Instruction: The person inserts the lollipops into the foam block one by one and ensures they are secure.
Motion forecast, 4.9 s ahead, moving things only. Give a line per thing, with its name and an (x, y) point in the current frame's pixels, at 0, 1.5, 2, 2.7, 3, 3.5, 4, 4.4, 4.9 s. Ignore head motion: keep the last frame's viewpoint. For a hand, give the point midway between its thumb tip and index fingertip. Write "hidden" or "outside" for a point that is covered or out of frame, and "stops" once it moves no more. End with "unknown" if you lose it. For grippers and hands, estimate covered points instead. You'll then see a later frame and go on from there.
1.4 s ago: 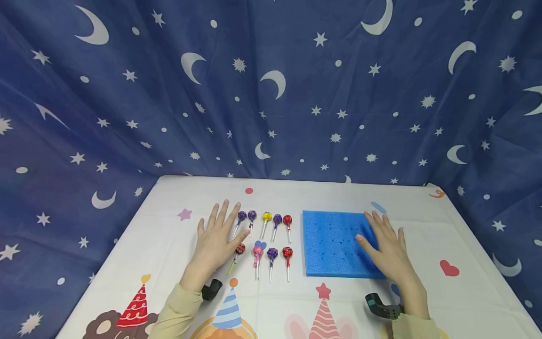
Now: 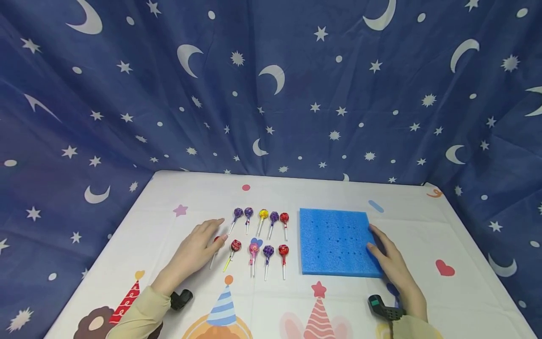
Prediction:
red lollipop with white stick: (218, 241) (217, 243) (217, 237) (220, 232) (226, 229) (239, 224) (256, 220) (272, 219) (291, 218)
left hand: (224, 228) (219, 240) (219, 235) (222, 231) (227, 229) (240, 224) (257, 221) (273, 220) (293, 217)

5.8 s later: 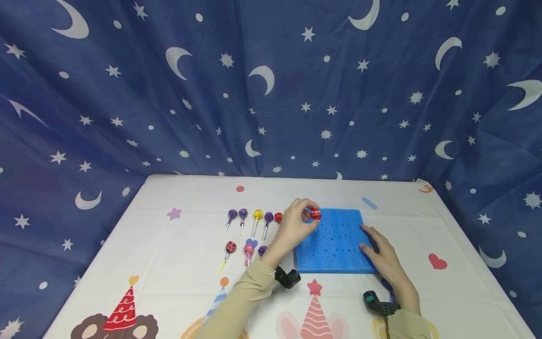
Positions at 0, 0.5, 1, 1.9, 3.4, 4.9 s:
red lollipop with white stick: (316, 216) (331, 214) (342, 211) (350, 211) (352, 218) (351, 219)
left hand: (318, 215) (333, 212) (344, 210) (353, 210) (353, 217) (331, 233)

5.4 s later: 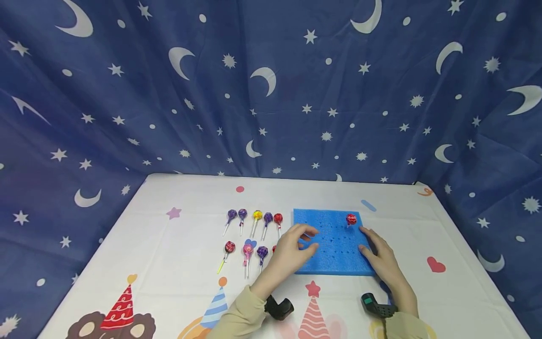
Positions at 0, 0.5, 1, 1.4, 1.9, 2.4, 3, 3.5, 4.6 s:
left hand: (317, 239) (288, 241) (257, 241) (238, 235) (228, 238) (230, 244) stops

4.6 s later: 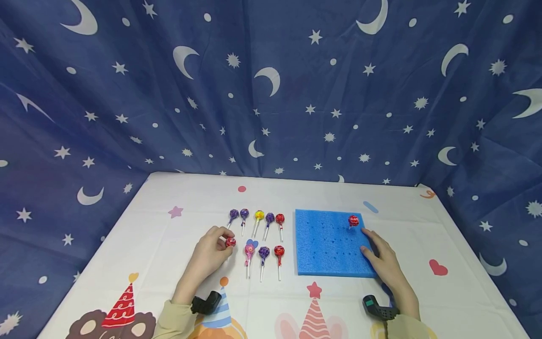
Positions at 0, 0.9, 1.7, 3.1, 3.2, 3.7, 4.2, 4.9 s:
red lollipop with yellow stick: (230, 243) (237, 238) (273, 227) (326, 212) (329, 212) (335, 213) (341, 214) (342, 218)
left hand: (233, 243) (239, 239) (275, 227) (328, 213) (330, 213) (337, 213) (342, 214) (343, 218)

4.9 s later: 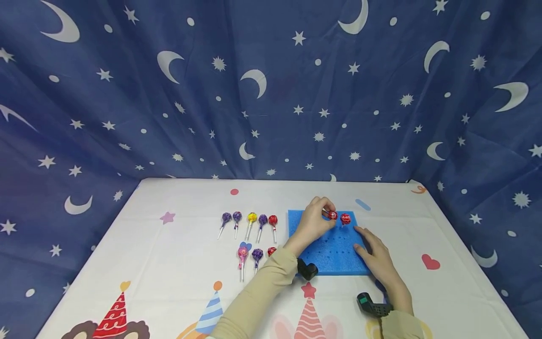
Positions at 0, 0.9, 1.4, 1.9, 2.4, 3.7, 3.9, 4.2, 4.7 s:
left hand: (334, 216) (335, 218) (332, 215) (321, 217) (302, 224) (247, 242) (245, 245) stops

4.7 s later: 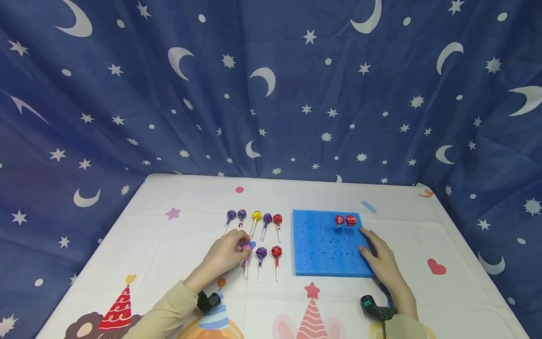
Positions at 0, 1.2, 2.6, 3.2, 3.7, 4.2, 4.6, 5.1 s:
pink lollipop: (246, 251) (245, 250) (260, 234) (278, 227) (295, 222) (306, 216) (314, 212) (319, 211)
left hand: (250, 247) (249, 249) (263, 233) (281, 226) (296, 220) (308, 215) (315, 211) (320, 210)

